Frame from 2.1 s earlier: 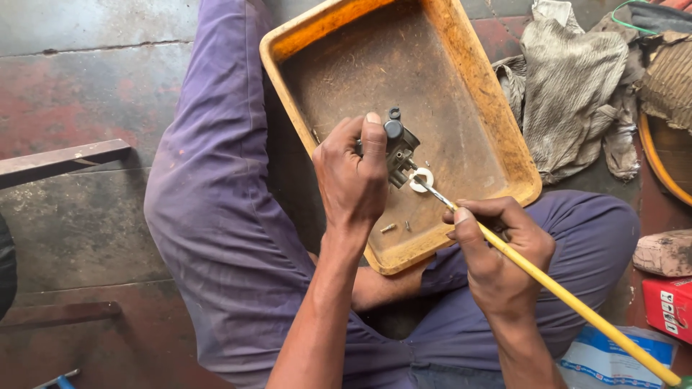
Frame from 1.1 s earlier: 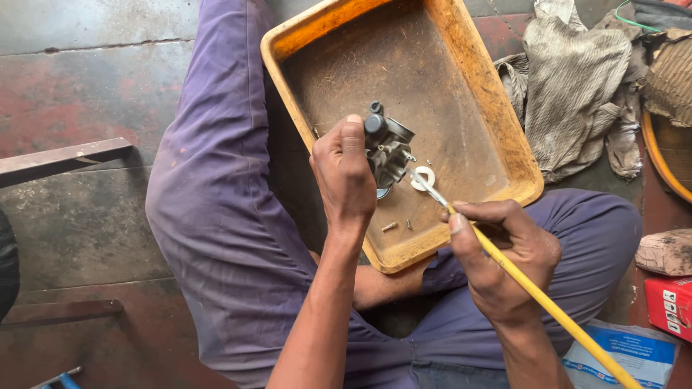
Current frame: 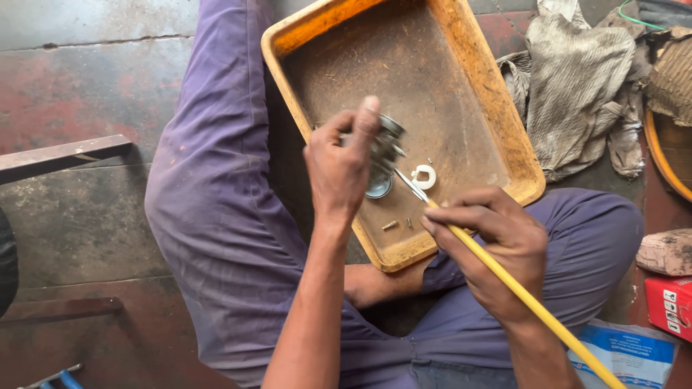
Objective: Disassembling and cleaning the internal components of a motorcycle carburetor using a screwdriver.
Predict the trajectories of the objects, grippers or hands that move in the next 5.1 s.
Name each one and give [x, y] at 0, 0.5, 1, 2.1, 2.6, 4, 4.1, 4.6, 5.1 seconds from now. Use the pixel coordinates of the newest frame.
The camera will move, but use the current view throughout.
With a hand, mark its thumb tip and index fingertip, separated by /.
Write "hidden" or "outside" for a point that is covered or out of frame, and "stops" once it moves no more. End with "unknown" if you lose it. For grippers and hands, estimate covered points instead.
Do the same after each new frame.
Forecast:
grey metal carburetor body: [382, 146] [364, 146] [376, 150] [373, 118] [384, 113] [392, 143] stops
long yellow screwdriver with green handle: [519, 292] [505, 288] [481, 286] [458, 276] stops
left hand: [364, 101]/[374, 129] [338, 100]/[363, 132] [359, 101]/[371, 138] [388, 109]/[370, 96] [405, 108]/[377, 95] [376, 126]/[398, 120] [374, 127]/[394, 119] [372, 134]/[393, 120] [373, 133]/[393, 118]
right hand: [434, 221]/[437, 205] [416, 221]/[420, 205] [416, 222]/[414, 204] [382, 170]/[374, 153] [404, 140]/[382, 144] [419, 167]/[425, 150] [415, 169]/[420, 150] [396, 176]/[400, 161] [394, 169]/[406, 154]

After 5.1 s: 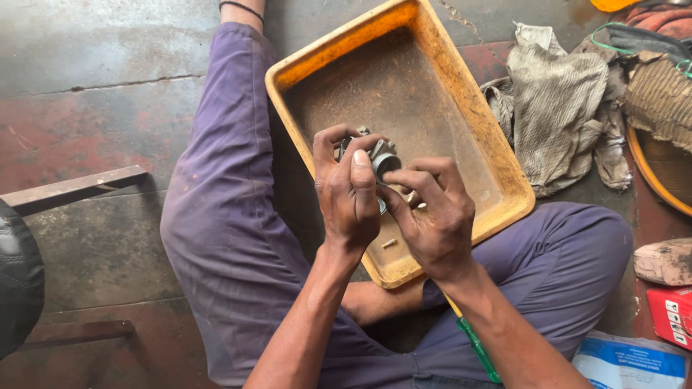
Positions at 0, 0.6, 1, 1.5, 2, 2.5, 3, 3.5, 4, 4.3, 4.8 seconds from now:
grey metal carburetor body: [379, 160] [431, 207] [430, 205] [426, 194] [413, 198] [409, 202] [406, 211] [395, 203] [384, 190] [388, 202] [374, 189]
left hand: [358, 155]/[378, 142] [422, 194]/[432, 189] [424, 194]/[434, 193] [422, 186]/[427, 183] [406, 192]/[412, 181] [407, 198]/[408, 177] [359, 159]/[409, 177] [368, 163]/[392, 170] [388, 163]/[390, 162] [390, 166]/[388, 177] [344, 148]/[383, 167]
right hand: [381, 187]/[390, 174] [439, 234]/[443, 211] [435, 230]/[436, 211] [428, 224]/[432, 200] [412, 227]/[421, 207] [414, 237]/[420, 218] [418, 240]/[423, 202] [405, 236]/[419, 206] [402, 244]/[397, 204] [419, 240]/[397, 218] [424, 216]/[419, 201]

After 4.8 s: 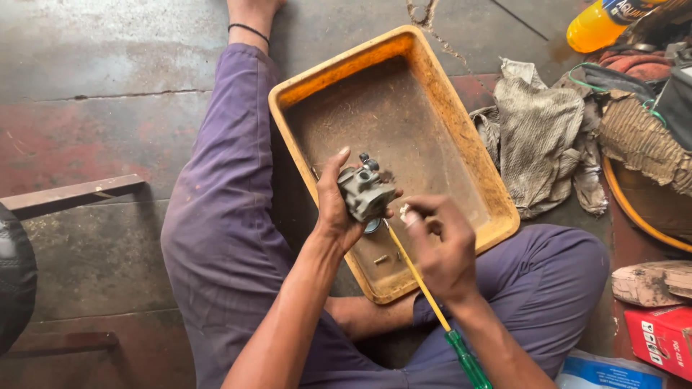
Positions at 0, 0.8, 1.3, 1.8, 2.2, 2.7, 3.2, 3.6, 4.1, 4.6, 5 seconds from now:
grey metal carburetor body: [365, 190] [363, 189] [379, 191] [363, 189] [373, 188] [386, 185] [381, 189] [373, 173] [397, 198] [444, 239] [410, 196]
left hand: [339, 150]/[375, 170] [330, 151]/[360, 171] [346, 155]/[373, 175] [322, 151]/[373, 165] [351, 157]/[379, 170] [364, 157]/[384, 159] [372, 156]/[382, 170] [347, 149]/[369, 152] [373, 157]/[405, 162] [407, 188]/[425, 199] [371, 165]/[388, 167]
right hand: [414, 215]/[409, 200] [357, 258]/[357, 204] [388, 225]/[386, 206] [397, 225]/[392, 217] [378, 224]/[378, 206] [384, 227]/[382, 204] [386, 232]/[384, 208] [401, 226]/[399, 214] [410, 205]/[417, 201] [539, 216]/[530, 225] [449, 218]/[451, 196]

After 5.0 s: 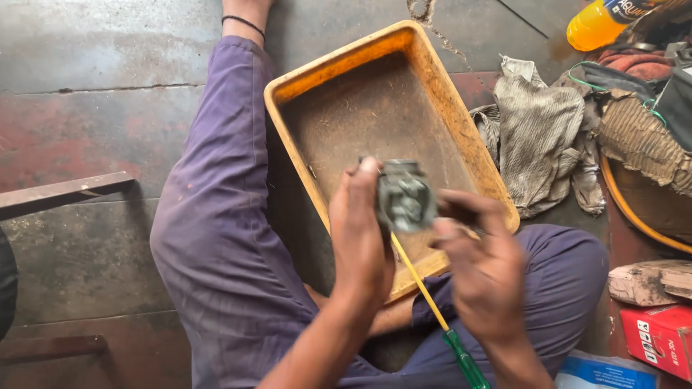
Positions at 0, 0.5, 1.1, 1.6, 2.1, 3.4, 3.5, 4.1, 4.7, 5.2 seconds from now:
grey metal carburetor body: [405, 199] [375, 167] [339, 163] [342, 158] [349, 162] [359, 158] [359, 158] [361, 160] [359, 163] [350, 165]
small brass jet: [374, 261] [374, 261] [374, 261] [370, 219] [365, 172] hidden hidden hidden hidden hidden
left hand: [364, 167]/[383, 168] [348, 140]/[362, 136] [317, 135]/[335, 138] [322, 134]/[339, 135] [343, 137]/[345, 146] [373, 151]/[353, 156] [373, 151]/[353, 156] [374, 153]/[354, 158] [373, 154]/[351, 160] [343, 141]/[338, 152]
right hand: [446, 222]/[447, 199] [383, 184]/[397, 152] [368, 235]/[357, 193] [380, 258]/[378, 250] [383, 174]/[382, 163] [393, 160]/[391, 193] [391, 162]/[391, 193] [391, 164]/[389, 190] [391, 168]/[389, 191] [407, 218]/[413, 228]

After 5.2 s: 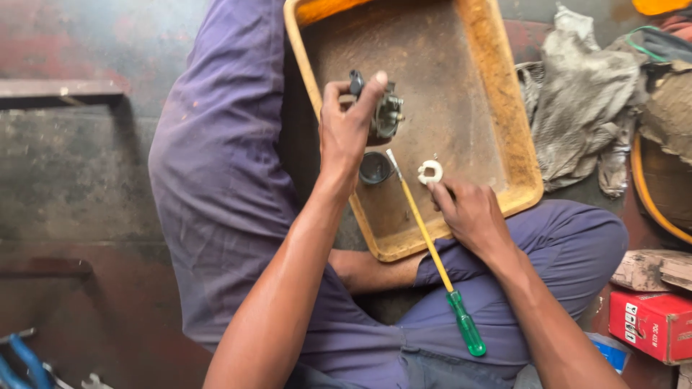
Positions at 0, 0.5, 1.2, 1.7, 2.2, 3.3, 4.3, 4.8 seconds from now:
grey metal carburetor body: [382, 110] [366, 105] [365, 103] [365, 100] [347, 82] [332, 85] [398, 117] [396, 111]
white plastic float: [430, 172] [424, 173] [440, 164] [452, 176] stops
round metal float bowl: [374, 168] [374, 168] [374, 168] [377, 160] [457, 116] [438, 138] stops
left hand: [381, 78]/[367, 93] [352, 71]/[362, 89] [348, 68]/[361, 88] [348, 64]/[360, 80] [321, 54]/[343, 64] [305, 56]/[316, 77] [398, 90]/[395, 96] [422, 104]/[395, 97]
right hand: [432, 179]/[434, 190] [410, 178]/[414, 157] [434, 187]/[443, 158] [380, 178]/[380, 137] [445, 131]/[460, 105] [337, 114]/[328, 103] [424, 146]/[431, 136] [423, 140]/[424, 151]

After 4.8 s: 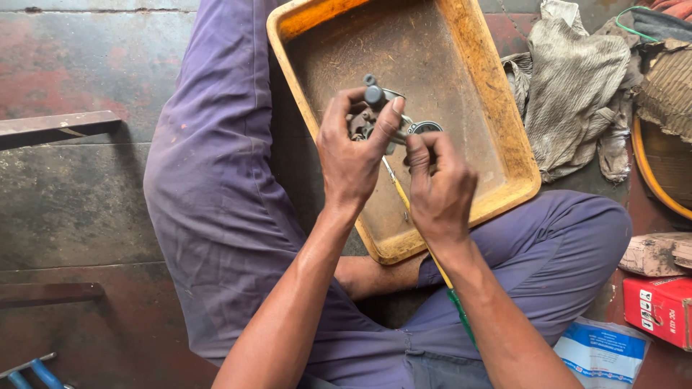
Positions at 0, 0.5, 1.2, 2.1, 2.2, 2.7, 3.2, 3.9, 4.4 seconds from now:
long yellow screwdriver with green handle: [438, 264] [438, 264] [530, 200] [520, 198] [517, 202] [516, 202] [507, 203] [500, 200] [509, 201]
left hand: [401, 106]/[377, 100] [380, 97]/[357, 91] [411, 137]/[370, 81] [415, 144]/[374, 85] [415, 144]/[374, 85] [413, 144]/[375, 85] [414, 145]/[376, 86] [413, 148]/[376, 90] [410, 148]/[376, 92]
right hand: [407, 141]/[410, 152] [418, 220]/[424, 194] [499, 197]/[505, 181] [495, 188]/[502, 173] [491, 191]/[503, 177] [488, 194]/[504, 189] [482, 195]/[498, 185] [478, 190]/[485, 188] [474, 186]/[485, 179]

